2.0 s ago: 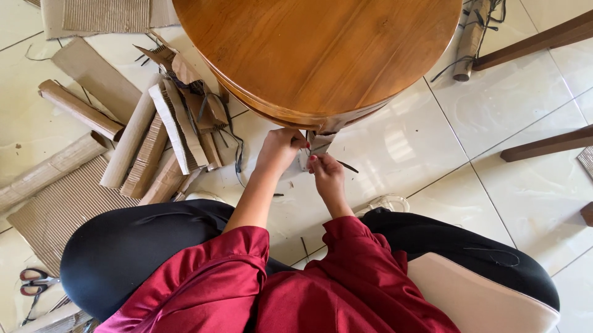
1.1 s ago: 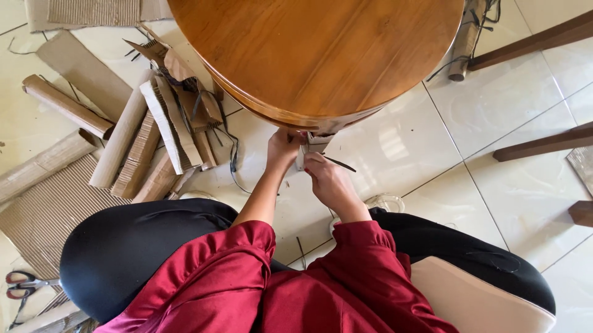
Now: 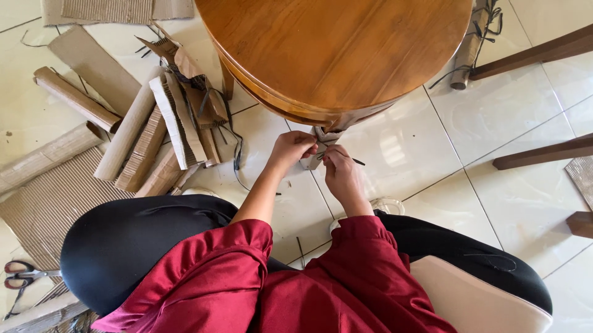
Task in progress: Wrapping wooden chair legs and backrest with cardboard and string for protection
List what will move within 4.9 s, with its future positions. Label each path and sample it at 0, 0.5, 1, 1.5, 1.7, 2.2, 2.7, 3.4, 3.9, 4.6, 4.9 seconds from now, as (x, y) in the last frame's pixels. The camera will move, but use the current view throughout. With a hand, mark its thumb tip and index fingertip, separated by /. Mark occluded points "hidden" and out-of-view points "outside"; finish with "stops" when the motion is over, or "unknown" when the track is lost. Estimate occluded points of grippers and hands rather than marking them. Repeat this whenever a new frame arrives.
right hand: (325, 156)/(326, 166) (331, 149)/(326, 158) (307, 161)/(304, 166) (320, 150)/(323, 147) (320, 151)/(324, 148) (322, 150)/(323, 147) (327, 147)/(330, 145) (324, 144)/(332, 149) (324, 145)/(333, 143) (320, 151)/(324, 144) (326, 150)/(325, 147)

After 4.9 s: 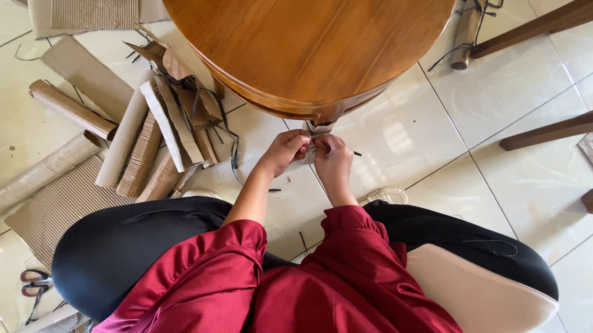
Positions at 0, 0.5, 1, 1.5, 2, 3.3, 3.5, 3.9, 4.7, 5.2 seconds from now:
thin black plastic string: (243, 184) (243, 184) (243, 184) (241, 181) (268, 171) (309, 129) (309, 133) (306, 145) (299, 155) (298, 159)
left hand: (306, 139)/(312, 139) (304, 134)/(303, 139) (272, 168)/(254, 165) (276, 171)/(253, 172) (302, 159)/(294, 167) (300, 144)/(304, 136) (297, 141)/(299, 143) (291, 159)/(294, 162) (287, 183)/(295, 185) (302, 186)/(302, 185)
right hand: (317, 143)/(316, 141) (320, 145)/(320, 142) (314, 155)/(317, 151) (312, 163)/(312, 160) (308, 179)/(303, 165) (336, 138)/(333, 141) (327, 151)/(325, 149) (317, 168)/(316, 168) (309, 178)/(308, 178) (303, 166)/(302, 167)

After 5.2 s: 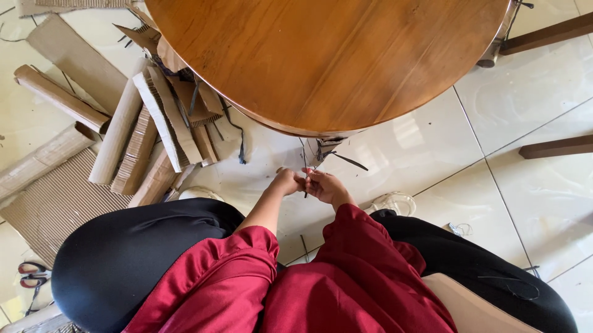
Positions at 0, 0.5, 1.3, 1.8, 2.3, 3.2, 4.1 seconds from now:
thin black plastic string: (306, 174) (308, 170) (310, 166) (309, 168) (316, 163) stops
left hand: (305, 188)/(305, 186) (306, 165)/(297, 155) (308, 174)/(310, 165) (301, 171)/(304, 165) (300, 159)/(303, 158) (298, 155)/(305, 157) (312, 170)/(314, 171)
right hand: (308, 170)/(306, 170) (304, 176)/(312, 175) (312, 173)/(315, 166) (307, 178)/(308, 183) (335, 162)/(331, 169) (326, 170)/(331, 172) (321, 175)/(318, 179)

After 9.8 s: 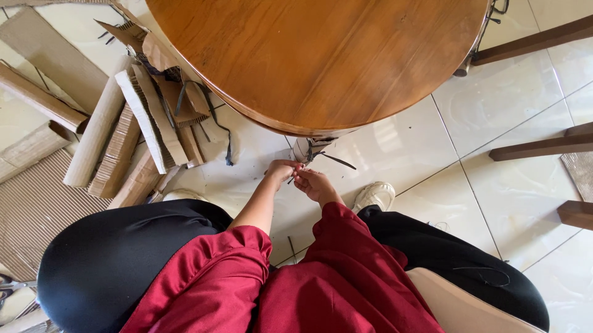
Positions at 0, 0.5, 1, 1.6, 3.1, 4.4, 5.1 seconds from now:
right hand: (299, 167)/(300, 169) (296, 173)/(299, 173) (301, 169)/(299, 168) (296, 168)/(302, 170) (306, 168)/(308, 163) (302, 170)/(312, 162) (305, 168)/(313, 163)

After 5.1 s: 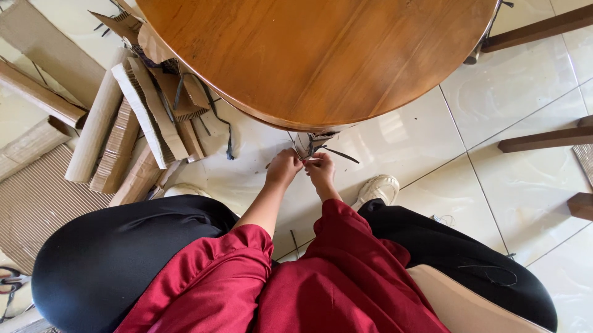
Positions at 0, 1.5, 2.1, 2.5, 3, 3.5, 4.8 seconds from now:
round-seat wooden chair: (319, 54) (319, 54) (319, 54) (319, 54) (319, 54) (313, 7) outside
wide dark plastic string: (228, 125) (265, 130) (288, 162) (283, 166) (267, 164) (273, 164) (351, 147)
left hand: (297, 160)/(294, 161) (271, 168)/(271, 162) (282, 200)/(290, 193) (273, 183)/(277, 180) (272, 181)/(276, 181) (276, 180)/(281, 179) (275, 184)/(284, 185)
right hand: (305, 161)/(313, 156) (303, 183)/(305, 186) (302, 165)/(304, 174) (275, 159)/(280, 167) (288, 114)/(269, 113) (301, 113)/(291, 133) (392, 102)/(369, 84)

